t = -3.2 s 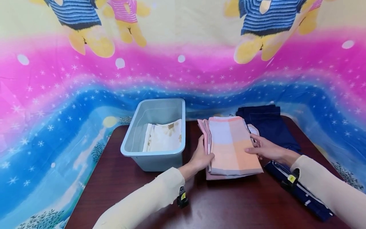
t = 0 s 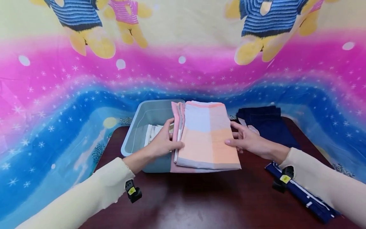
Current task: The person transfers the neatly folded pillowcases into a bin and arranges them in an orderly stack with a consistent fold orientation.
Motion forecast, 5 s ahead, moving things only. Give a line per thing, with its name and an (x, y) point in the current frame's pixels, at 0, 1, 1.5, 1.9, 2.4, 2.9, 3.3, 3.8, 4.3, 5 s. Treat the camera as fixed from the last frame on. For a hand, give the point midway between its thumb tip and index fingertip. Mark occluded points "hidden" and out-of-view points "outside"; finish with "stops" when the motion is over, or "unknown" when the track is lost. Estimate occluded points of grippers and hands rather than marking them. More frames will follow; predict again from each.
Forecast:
pink and orange plaid pillowcase: (204, 135) (188, 132) (180, 130) (173, 128) (167, 124) (163, 120) (160, 119) (159, 120) (158, 123) (158, 126)
left hand: (182, 130) (168, 126) (160, 123) (155, 120) (150, 118) (145, 114) (143, 112) (143, 114) (143, 118) (145, 122)
right hand: (226, 131) (210, 129) (200, 127) (195, 125) (188, 121) (182, 117) (179, 116) (176, 116) (175, 119) (175, 122)

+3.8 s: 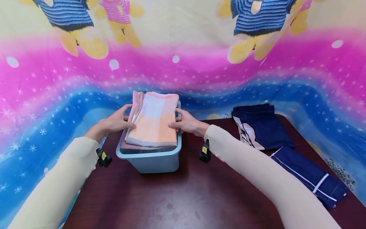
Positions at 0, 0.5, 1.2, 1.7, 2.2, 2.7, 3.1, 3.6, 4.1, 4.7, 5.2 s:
pink and orange plaid pillowcase: (153, 120) (152, 123) (152, 126) (152, 129) (152, 131) (152, 135) (155, 138) stops
left hand: (137, 114) (137, 119) (140, 123) (140, 125) (141, 126) (142, 128) (142, 128) (143, 128) (143, 127) (151, 127) (157, 129)
right hand: (171, 116) (170, 119) (170, 122) (170, 124) (169, 125) (169, 124) (168, 124) (168, 125) (168, 124) (176, 124) (184, 126)

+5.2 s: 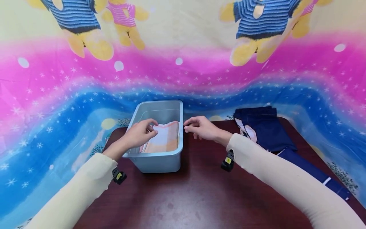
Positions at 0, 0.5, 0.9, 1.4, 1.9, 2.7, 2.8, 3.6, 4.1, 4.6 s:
left hand: (160, 129) (170, 133) (180, 136) (191, 140) (201, 144) (212, 152) (213, 153) (217, 160) stops
right hand: (186, 127) (192, 133) (200, 134) (211, 134) (224, 134) (243, 138) (245, 138) (254, 140) stops

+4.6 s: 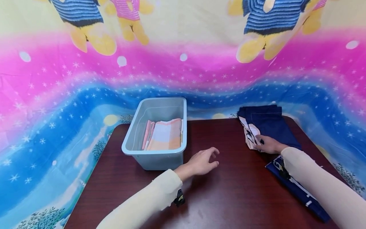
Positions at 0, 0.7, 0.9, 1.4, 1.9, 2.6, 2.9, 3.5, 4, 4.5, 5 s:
navy pillowcase with pink print: (268, 128) (266, 128) (263, 128) (255, 130) (245, 132) (234, 135) (234, 136) (234, 137) (235, 137) (231, 142) (231, 149)
left hand: (221, 159) (220, 158) (219, 159) (219, 159) (219, 159) (217, 157) (217, 155) (216, 148) (216, 148) (211, 144) (211, 147)
right hand: (258, 141) (255, 144) (252, 145) (244, 148) (234, 152) (223, 155) (228, 149) (251, 138) (253, 137) (248, 140) (249, 143)

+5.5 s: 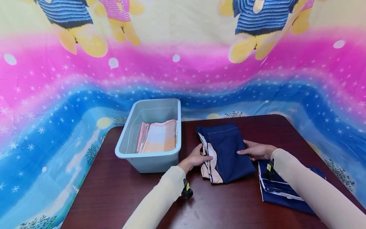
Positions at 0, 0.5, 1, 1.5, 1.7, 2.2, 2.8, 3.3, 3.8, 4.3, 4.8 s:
navy pillowcase with pink print: (225, 153) (225, 154) (226, 154) (227, 154) (226, 155) (227, 155) (227, 153) (229, 151) (231, 148) (233, 145) (233, 140)
left hand: (209, 150) (208, 151) (210, 152) (211, 153) (210, 153) (210, 154) (209, 151) (210, 150) (212, 145) (213, 142) (212, 136)
right hand: (239, 146) (238, 152) (239, 151) (240, 151) (240, 151) (240, 150) (240, 146) (243, 142) (247, 139) (249, 135) (249, 129)

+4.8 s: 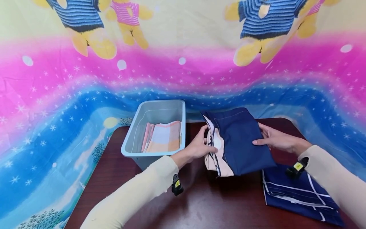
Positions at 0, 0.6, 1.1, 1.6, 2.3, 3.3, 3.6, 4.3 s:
navy pillowcase with pink print: (237, 142) (232, 135) (225, 131) (216, 127) (203, 123) (178, 121) (173, 121) (161, 123)
left hand: (216, 137) (211, 129) (203, 123) (195, 118) (182, 115) (159, 113) (154, 112) (144, 114)
right hand: (253, 132) (250, 124) (242, 118) (235, 115) (223, 111) (197, 110) (192, 110) (182, 111)

